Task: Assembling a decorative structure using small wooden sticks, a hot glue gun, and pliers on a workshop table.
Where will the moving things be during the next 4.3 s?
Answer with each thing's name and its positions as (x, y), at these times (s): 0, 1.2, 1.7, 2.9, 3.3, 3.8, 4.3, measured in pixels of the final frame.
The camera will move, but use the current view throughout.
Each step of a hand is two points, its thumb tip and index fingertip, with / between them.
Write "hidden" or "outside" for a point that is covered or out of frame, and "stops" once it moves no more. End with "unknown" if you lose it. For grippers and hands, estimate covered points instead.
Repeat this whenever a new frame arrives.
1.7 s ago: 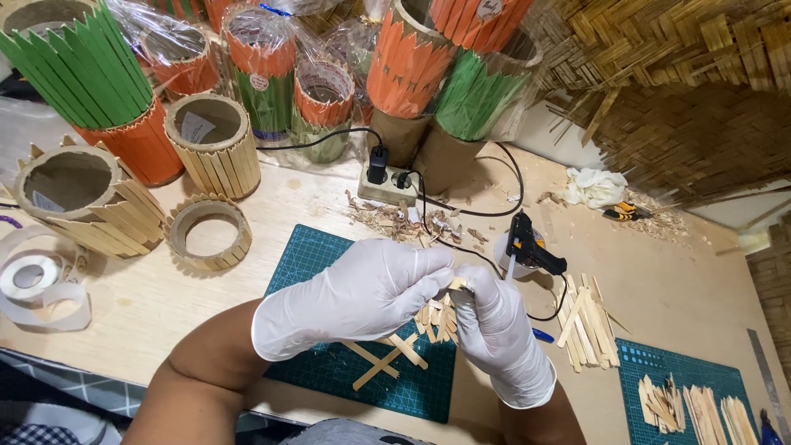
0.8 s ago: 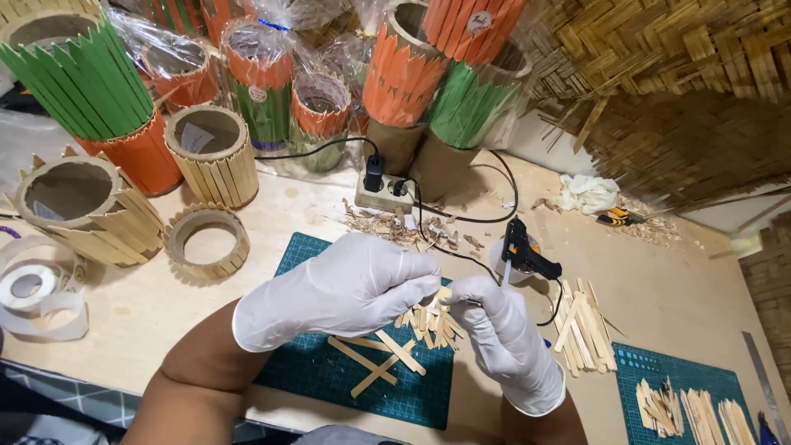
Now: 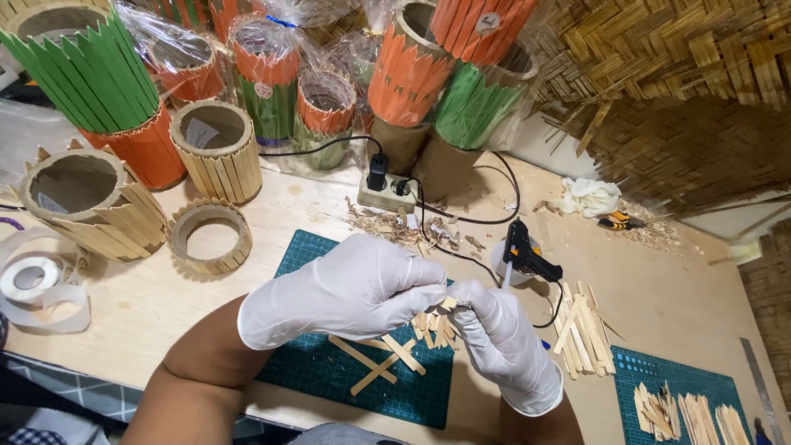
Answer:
wooden craft stick with notched tip: (449, 303) (441, 307) (443, 309) (440, 275) (442, 277) (443, 277) (448, 284)
left hand: (439, 295)/(412, 304) (433, 300)/(409, 308) (433, 302)/(406, 309) (437, 275)/(415, 268) (435, 273)/(415, 267) (434, 271)/(415, 267) (442, 284)/(423, 272)
right hand: (456, 309)/(439, 304) (446, 315)/(427, 290) (446, 317)/(426, 302) (463, 298)/(441, 278) (463, 296)/(443, 276) (462, 296)/(442, 276) (463, 302)/(444, 283)

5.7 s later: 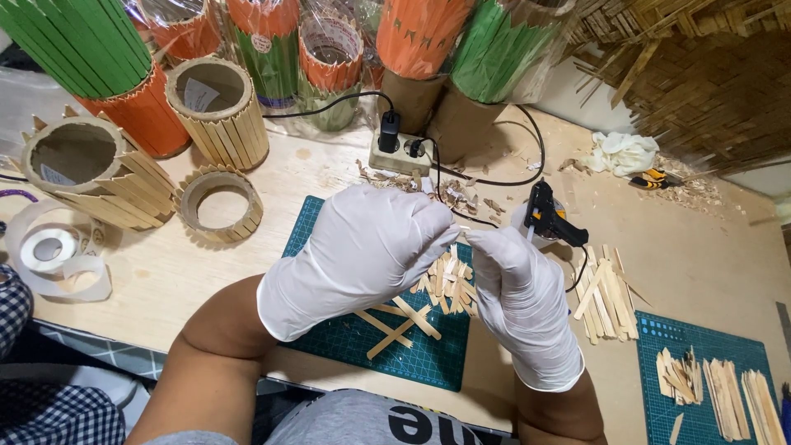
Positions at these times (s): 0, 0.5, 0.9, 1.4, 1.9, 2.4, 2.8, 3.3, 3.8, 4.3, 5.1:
wooden craft stick with notched tip: (460, 230) (463, 243) (464, 257) (462, 235) (461, 238) (464, 252) (465, 250) (469, 254) (469, 253) (468, 256) (469, 270)
left hand: (455, 234)/(426, 230) (448, 238)/(448, 239) (443, 248)/(465, 243) (442, 231)/(441, 233) (448, 233)/(435, 233) (452, 243)/(443, 245) (453, 243)/(437, 251) (458, 245)/(431, 257) (457, 245)/(442, 257) (458, 249)/(437, 259) (457, 265)/(432, 274)
right hand: (486, 249)/(476, 231) (498, 256)/(471, 232) (486, 260)/(453, 267) (479, 257)/(473, 227) (484, 256)/(472, 230) (483, 273)/(471, 246) (495, 272)/(458, 267) (505, 259)/(463, 263) (485, 248)/(458, 267) (489, 254)/(424, 271) (489, 278)/(452, 268)

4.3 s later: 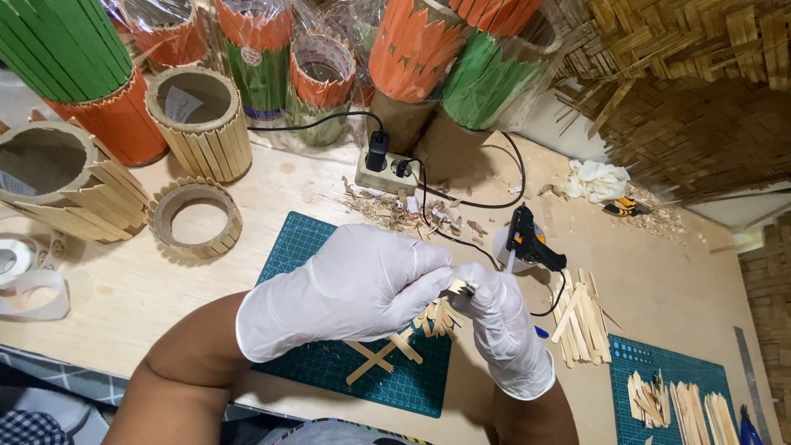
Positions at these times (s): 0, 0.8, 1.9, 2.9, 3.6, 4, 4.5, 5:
wooden craft stick with notched tip: (456, 286) (457, 300) (457, 303) (453, 303) (452, 307) (450, 307) stops
slim craft knife with pale handle: (468, 290) (469, 305) (465, 307) hidden hidden hidden hidden hidden
left hand: (447, 279)/(424, 287) (446, 296)/(419, 303) (445, 303)/(437, 304) (443, 297)/(423, 300) (444, 301)/(423, 307) (445, 302)/(427, 305) (441, 298)/(418, 307) (439, 300)/(422, 307)
right hand: (478, 287)/(410, 298) (477, 309)/(439, 296) (473, 308)/(441, 305) (470, 306)/(456, 292) (464, 307)/(449, 298) (460, 307)/(443, 290) (451, 305)/(440, 301) (449, 305)/(440, 285)

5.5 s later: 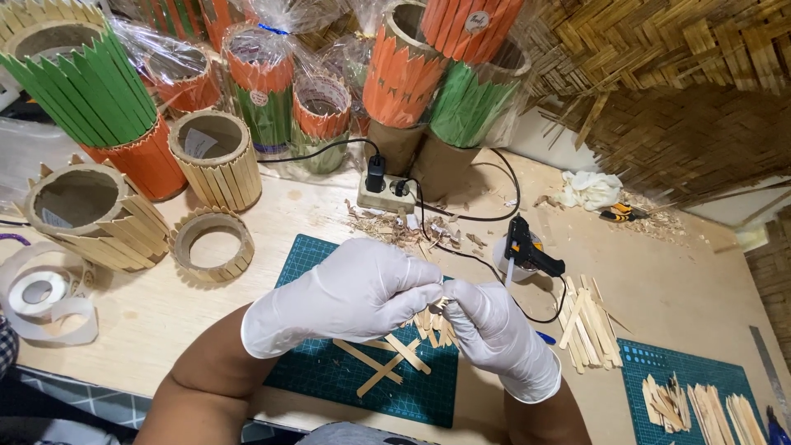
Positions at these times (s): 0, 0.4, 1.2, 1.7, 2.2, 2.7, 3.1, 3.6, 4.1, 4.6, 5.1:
wooden craft stick with notched tip: (441, 302) (441, 288) (443, 288) (445, 292) (447, 273) (444, 268) (447, 263) (447, 264) (446, 266) (461, 265) (464, 267)
left hand: (437, 295)/(420, 307) (430, 292)/(415, 297) (432, 287)/(418, 277) (438, 291)/(421, 281) (434, 272)/(425, 266) (441, 267)/(419, 262) (443, 261)/(432, 253) (455, 241)/(473, 232) (455, 242)/(484, 231) (469, 265)/(480, 248) (468, 269)/(477, 251)
right hand: (446, 305)/(431, 291) (465, 308)/(445, 293) (466, 305)/(444, 288) (466, 303)/(445, 295) (467, 297)/(467, 259) (464, 287)/(460, 260) (469, 281)/(461, 257) (506, 274)/(502, 251) (509, 274)/(491, 246) (497, 273)/(497, 244) (496, 277)/(489, 254)

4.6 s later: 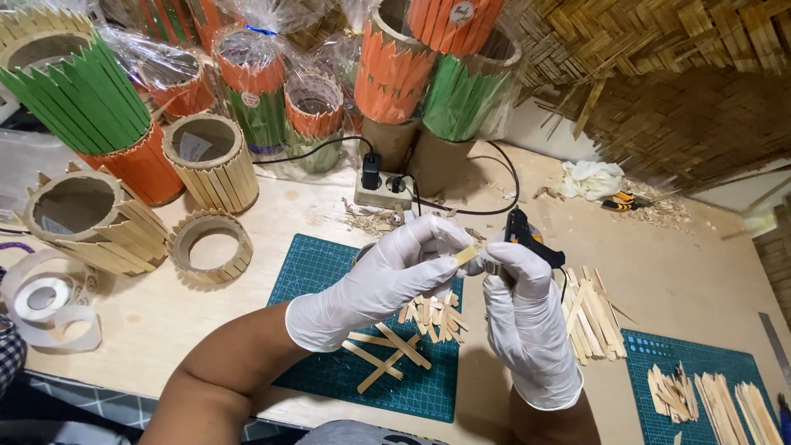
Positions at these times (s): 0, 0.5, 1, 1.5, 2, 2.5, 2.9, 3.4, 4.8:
wooden craft stick with notched tip: (455, 262) (457, 265) (458, 265) (439, 255) (378, 352) (389, 364) stops
slim craft knife with pale handle: hidden hidden hidden hidden (555, 376) (510, 378) (508, 382) (578, 382) (610, 293)
left hand: (463, 262)/(473, 245) (461, 267)/(470, 248) (462, 272)/(465, 254) (448, 260)/(456, 244) (387, 352)/(399, 328) (395, 353)/(411, 326) (326, 354)/(339, 333) (300, 346)/(306, 328) (329, 347)/(337, 330)
right hand: (492, 269)/(491, 240) (490, 273)/(483, 251) (500, 258)/(495, 248) (559, 310)/(549, 274) (540, 369)/(536, 345) (494, 375)/(495, 357) (493, 381)/(494, 361) (563, 379)/(561, 364) (599, 308)/(614, 309)

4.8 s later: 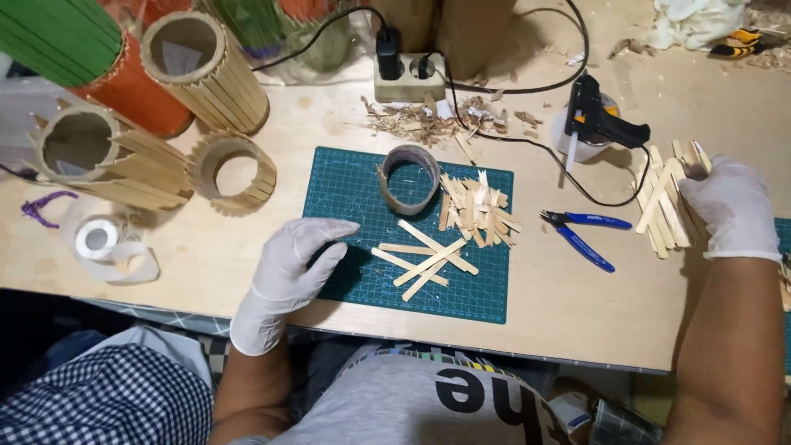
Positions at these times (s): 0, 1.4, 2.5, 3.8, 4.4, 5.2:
slim craft knife with pale handle: (700, 158) (732, 145) (589, 199) (594, 205) (584, 215) (591, 213)
plain wooden craft stick: hidden (699, 181) (500, 167) (500, 176) (502, 182) (491, 196)
left hand: (344, 248)/(352, 229) (343, 248)/(357, 225) (481, 173)/(490, 176) (467, 178)/(478, 179) (467, 182)/(479, 191) (455, 188)/(472, 191)
right hand: (682, 178)/(703, 178) (700, 157)/(704, 158) (512, 199)/(542, 165) (503, 172)/(523, 178) (515, 177)/(518, 184) (503, 205)/(509, 191)

